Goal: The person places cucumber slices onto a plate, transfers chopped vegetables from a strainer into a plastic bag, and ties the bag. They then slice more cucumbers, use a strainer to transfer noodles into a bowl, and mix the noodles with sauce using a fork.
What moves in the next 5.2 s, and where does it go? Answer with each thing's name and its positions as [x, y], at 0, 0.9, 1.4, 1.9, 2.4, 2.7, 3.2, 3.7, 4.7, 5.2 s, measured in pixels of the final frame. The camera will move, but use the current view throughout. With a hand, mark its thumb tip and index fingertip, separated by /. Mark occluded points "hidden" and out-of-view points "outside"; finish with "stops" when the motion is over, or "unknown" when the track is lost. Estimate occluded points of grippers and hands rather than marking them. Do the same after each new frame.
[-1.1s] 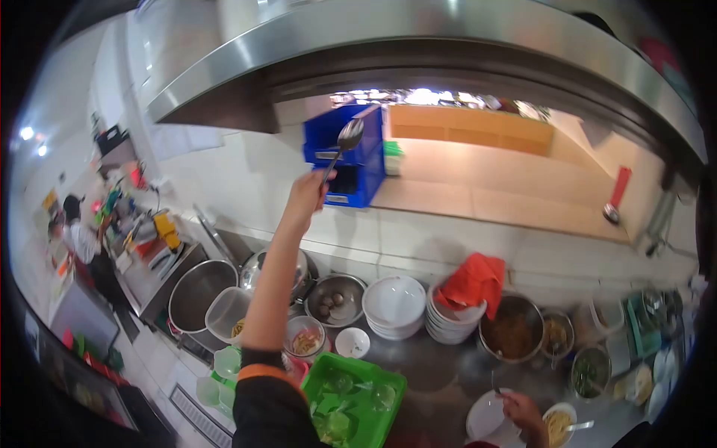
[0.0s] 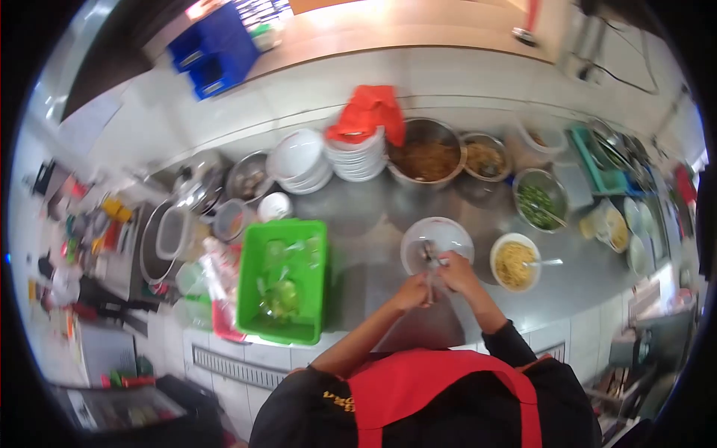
metal spoon and fork pair: [430, 264] [445, 272] stops
plain white mixing bowl: [515, 262] [515, 262] [515, 262] [515, 262] [512, 262] [448, 243] [406, 238] [404, 236] [402, 242] [389, 235]
long metal fork: [542, 263] [542, 263] [542, 263] [542, 263] [547, 256] [492, 221] [442, 220] [450, 195] [441, 227] [467, 180]
portion of yellow noodles: [514, 265] [514, 265] [514, 265] [514, 265] [512, 263] [448, 242] [404, 238] [405, 238] [399, 242] [405, 213]
left hand: [431, 287]/[439, 279] [374, 262]/[379, 246] [309, 248]/[310, 248] [311, 244]/[309, 231] [435, 263]/[440, 252] [422, 247]/[433, 239] [380, 244]/[389, 237] [372, 237]/[386, 233] [369, 242]/[385, 241] [365, 238]/[374, 239]
right hand: [439, 269]/[441, 257] [456, 268]/[457, 250] [511, 259]/[508, 248] [543, 290]/[542, 290] [528, 279]/[527, 258] [487, 253]/[484, 232] [460, 207]/[454, 210] [476, 183]/[471, 184] [466, 211]/[459, 213] [500, 163]/[491, 162]

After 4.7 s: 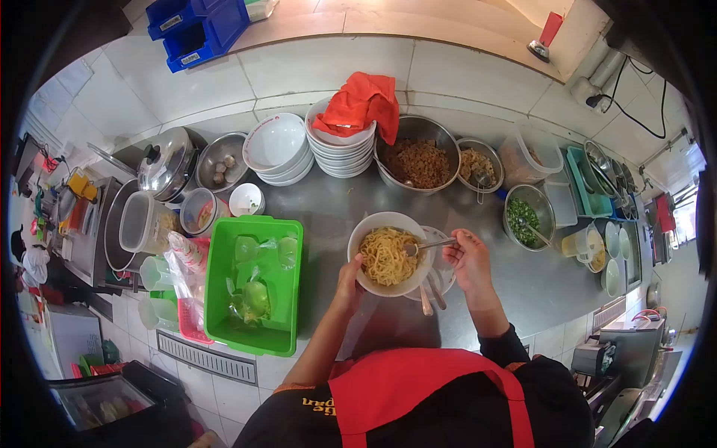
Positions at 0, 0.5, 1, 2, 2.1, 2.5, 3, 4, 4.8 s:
plain white mixing bowl: [389, 254] [374, 243] [367, 249] [371, 248] [371, 248] [377, 248] [381, 247] [405, 236] [410, 223]
long metal fork: [435, 244] [478, 205] [487, 234] [451, 267] [451, 259] [441, 274] [452, 256] [460, 250] [461, 253]
portion of yellow noodles: [388, 255] [404, 234] [403, 252] [429, 257] [428, 257] [432, 258] [429, 259] [431, 265] [424, 266]
left hand: [355, 254]/[371, 251] [349, 248]/[357, 246] [347, 250]/[350, 250] [360, 254]/[349, 242] [360, 254]/[349, 242] [367, 253]/[355, 239] [371, 262]/[360, 236] [393, 240]/[389, 215] [394, 232]/[390, 204]
right hand: [463, 231]/[456, 231] [516, 193]/[507, 191] [512, 227]/[506, 227] [461, 266]/[457, 261] [454, 265]/[451, 260] [451, 282]/[447, 279] [466, 255]/[461, 251] [489, 239]/[481, 239] [487, 256]/[479, 254]

